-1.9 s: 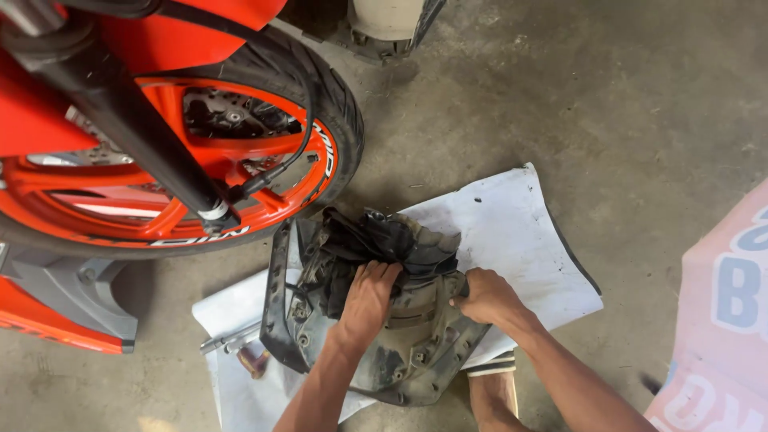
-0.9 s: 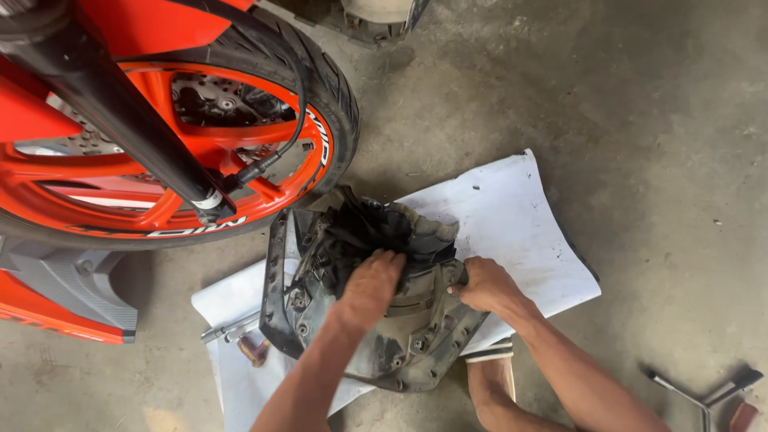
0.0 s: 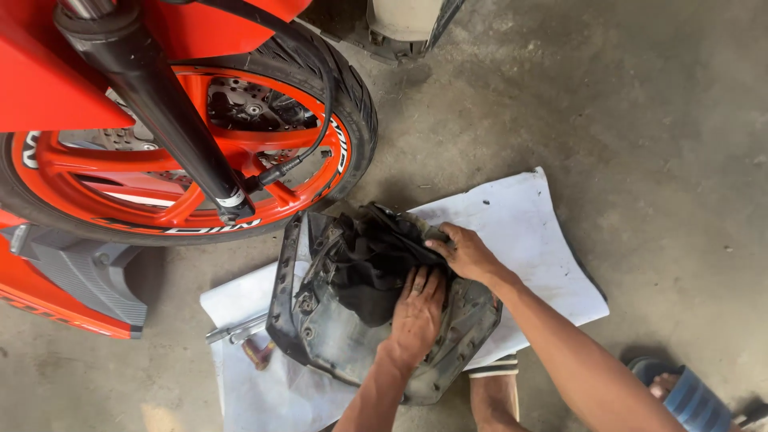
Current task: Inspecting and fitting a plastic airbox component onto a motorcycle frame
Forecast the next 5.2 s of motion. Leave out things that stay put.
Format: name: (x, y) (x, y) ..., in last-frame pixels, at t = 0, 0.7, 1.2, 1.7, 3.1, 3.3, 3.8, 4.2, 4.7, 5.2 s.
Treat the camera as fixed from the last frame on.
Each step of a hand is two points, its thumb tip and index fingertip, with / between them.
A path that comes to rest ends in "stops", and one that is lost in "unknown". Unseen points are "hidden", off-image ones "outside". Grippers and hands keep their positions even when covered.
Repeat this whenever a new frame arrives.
dusty black plastic airbox housing: (379, 307) (382, 302) (391, 293) (389, 298) stops
black cleaning rag: (374, 266) (353, 293) (371, 280) (372, 264) (356, 260) (343, 259) (356, 258) (359, 271) (357, 281) (359, 279)
left hand: (436, 301)/(438, 278) (406, 326)/(400, 292) (401, 319)/(408, 278) (400, 308)/(416, 267) (390, 299)/(396, 263) (383, 277)/(382, 249) (397, 282)/(401, 267) (359, 264)/(362, 235) (359, 253)/(369, 237) (368, 256)/(376, 241)
right hand: (430, 245)/(437, 242) (437, 252)/(448, 221) (424, 239)/(448, 220) (421, 242)/(444, 216) (417, 240)/(442, 217) (418, 242)/(442, 220) stops

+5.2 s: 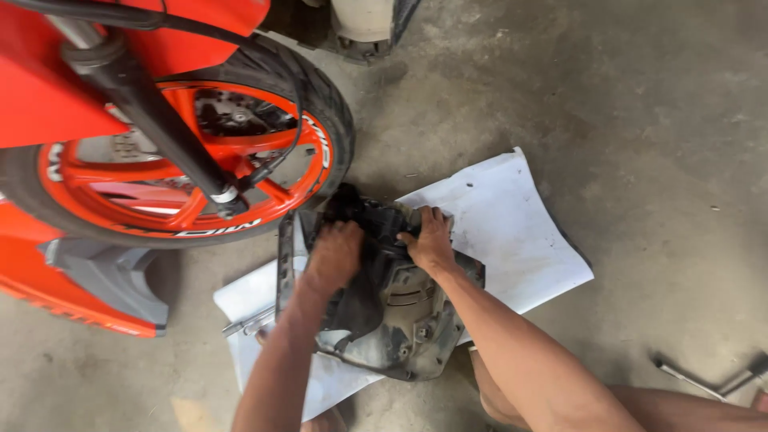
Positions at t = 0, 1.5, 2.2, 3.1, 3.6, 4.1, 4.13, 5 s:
dusty black plastic airbox housing: (378, 292) (394, 294) (393, 279) stops
black cleaning rag: (350, 274) (432, 329) (424, 332) (434, 315) (420, 316) (413, 321) stops
left hand: (358, 251)/(364, 236) (373, 318)/(351, 279) (367, 315)/(360, 285) (371, 320)/(364, 286) (378, 324)/(363, 286) (372, 322)/(361, 288) (370, 322)/(362, 289) (375, 325)/(347, 297)
right hand: (400, 232)/(419, 214) (388, 319)/(382, 292) (378, 323)/(382, 309) (381, 307)/(389, 282) (378, 295)/(390, 268) (374, 285)/(379, 267) (380, 291)/(384, 273) (374, 297)/(375, 279)

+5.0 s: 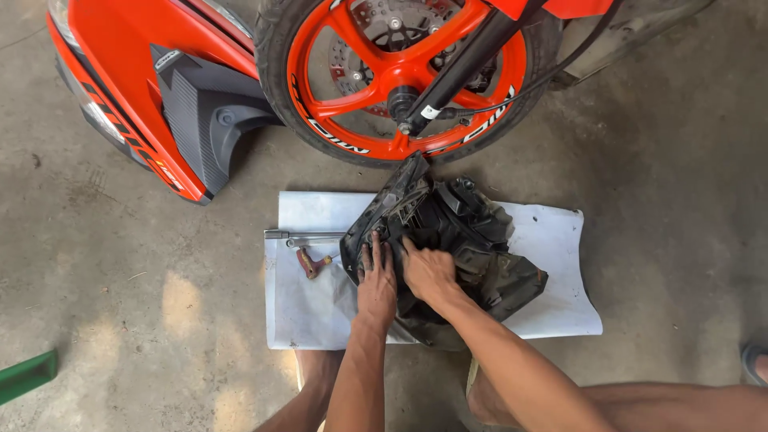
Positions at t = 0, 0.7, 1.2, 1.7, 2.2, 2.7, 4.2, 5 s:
black cleaning rag: (426, 300) (423, 295) (418, 293) (421, 291) (423, 288) (445, 296) (473, 298) (472, 309)
left hand: (392, 284)/(386, 246) (391, 288)/(385, 247) (401, 291)/(376, 247) (389, 281)/(385, 249) (393, 284)/(397, 251) (400, 285)/(404, 248) (419, 305)/(434, 246) (421, 306)/(434, 246)
right hand: (409, 259)/(411, 246) (405, 255)/(401, 238) (415, 267)/(410, 251) (413, 284)/(421, 261) (419, 267)/(434, 245) (442, 258)/(453, 245) (467, 259)/(464, 256) (453, 263)/(450, 265)

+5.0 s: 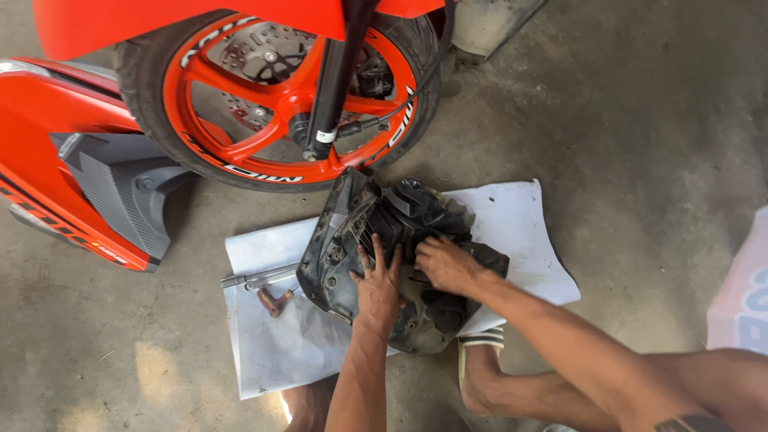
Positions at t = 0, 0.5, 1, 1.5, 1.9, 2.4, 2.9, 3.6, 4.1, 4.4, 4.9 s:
dusty black plastic airbox housing: (397, 263) (397, 256) (398, 255) (396, 254) (409, 262) (388, 271) (393, 297) (457, 302) (422, 301) (427, 313) (397, 302)
black cleaning rag: (444, 298) (437, 293) (435, 286) (427, 244) (470, 237) (494, 244) (550, 279) (585, 256) (547, 294) (557, 271) (515, 241)
left hand: (397, 305)/(396, 243) (399, 298)/(393, 239) (379, 238)/(367, 215) (419, 189)/(396, 165) (417, 181)/(389, 167) (223, 350)/(229, 332) outside/(265, 388) (401, 421)/(266, 379) (325, 320)/(290, 369) (349, 311)/(303, 370) (339, 301)/(313, 353)
right hand: (416, 256)/(414, 258) (404, 264)/(405, 263) (405, 263)/(407, 260) (408, 261)/(409, 256) (451, 225)/(457, 220) (403, 238)/(445, 199) (463, 274)/(496, 235) (528, 236)/(561, 193) (502, 276)/(524, 241) (555, 184)/(558, 167) (476, 200)/(502, 186)

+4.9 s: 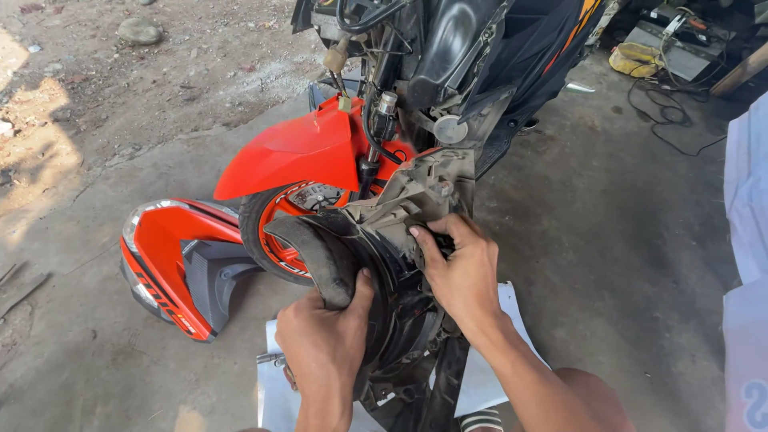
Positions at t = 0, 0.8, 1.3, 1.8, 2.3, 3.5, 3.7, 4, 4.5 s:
dusty black plastic airbox housing: (386, 282) (370, 286) (374, 283) (368, 275) (373, 275) (385, 288) (370, 289) (378, 296) (380, 287)
black cleaning rag: (439, 254) (429, 271) (425, 265) (420, 251) (419, 244) (423, 259) (421, 282) (423, 276) (429, 266)
left hand: (360, 277)/(346, 311) (342, 279)/(326, 314) (351, 286)/(330, 320) (345, 281)/(330, 319) (351, 282)/(333, 322) (354, 294)/(336, 343) (338, 294)/(326, 330) (350, 299)/(336, 347) (353, 293)/(337, 346)
right hand: (419, 235)/(432, 231) (415, 249)/(423, 245) (414, 248)/(422, 242) (409, 231)/(421, 224) (407, 219)/(418, 219) (409, 232)/(429, 253) (407, 255)/(411, 251) (406, 247)/(420, 255) (411, 241)/(429, 260)

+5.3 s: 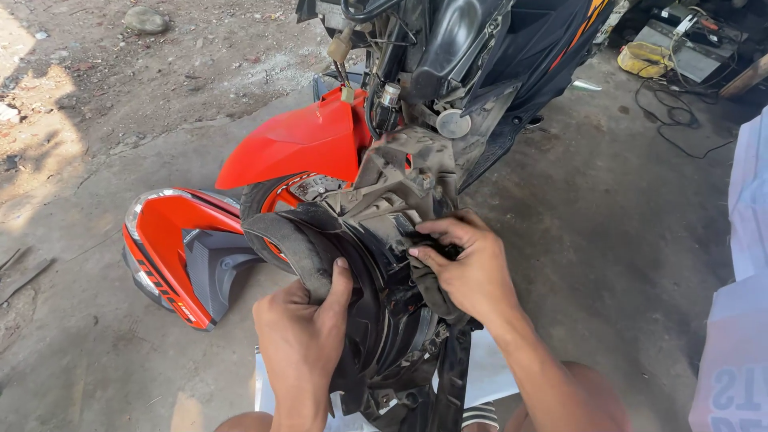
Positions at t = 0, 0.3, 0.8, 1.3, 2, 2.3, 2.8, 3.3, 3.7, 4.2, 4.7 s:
black cleaning rag: (432, 276) (427, 274) (427, 272) (417, 278) (417, 270) (419, 262) (412, 258) (446, 269) (430, 279) (420, 283) (416, 272)
left hand: (336, 270)/(328, 307) (339, 269)/(330, 311) (343, 267)/(334, 311) (327, 268)/(319, 317) (349, 278)/(338, 329) (363, 282)/(347, 331) (357, 283)/(341, 329) (329, 271)/(314, 321) (329, 262)/(323, 310) (319, 266)/(311, 316) (330, 272)/(319, 327)
right hand: (417, 254)/(420, 231) (415, 246)/(418, 232) (419, 247)/(420, 234) (405, 248)/(404, 235) (399, 231)/(425, 253) (397, 224)/(405, 235) (392, 230)/(411, 251) (439, 224)/(429, 222) (417, 246)/(416, 230) (400, 248)/(403, 234) (397, 226)/(417, 234)

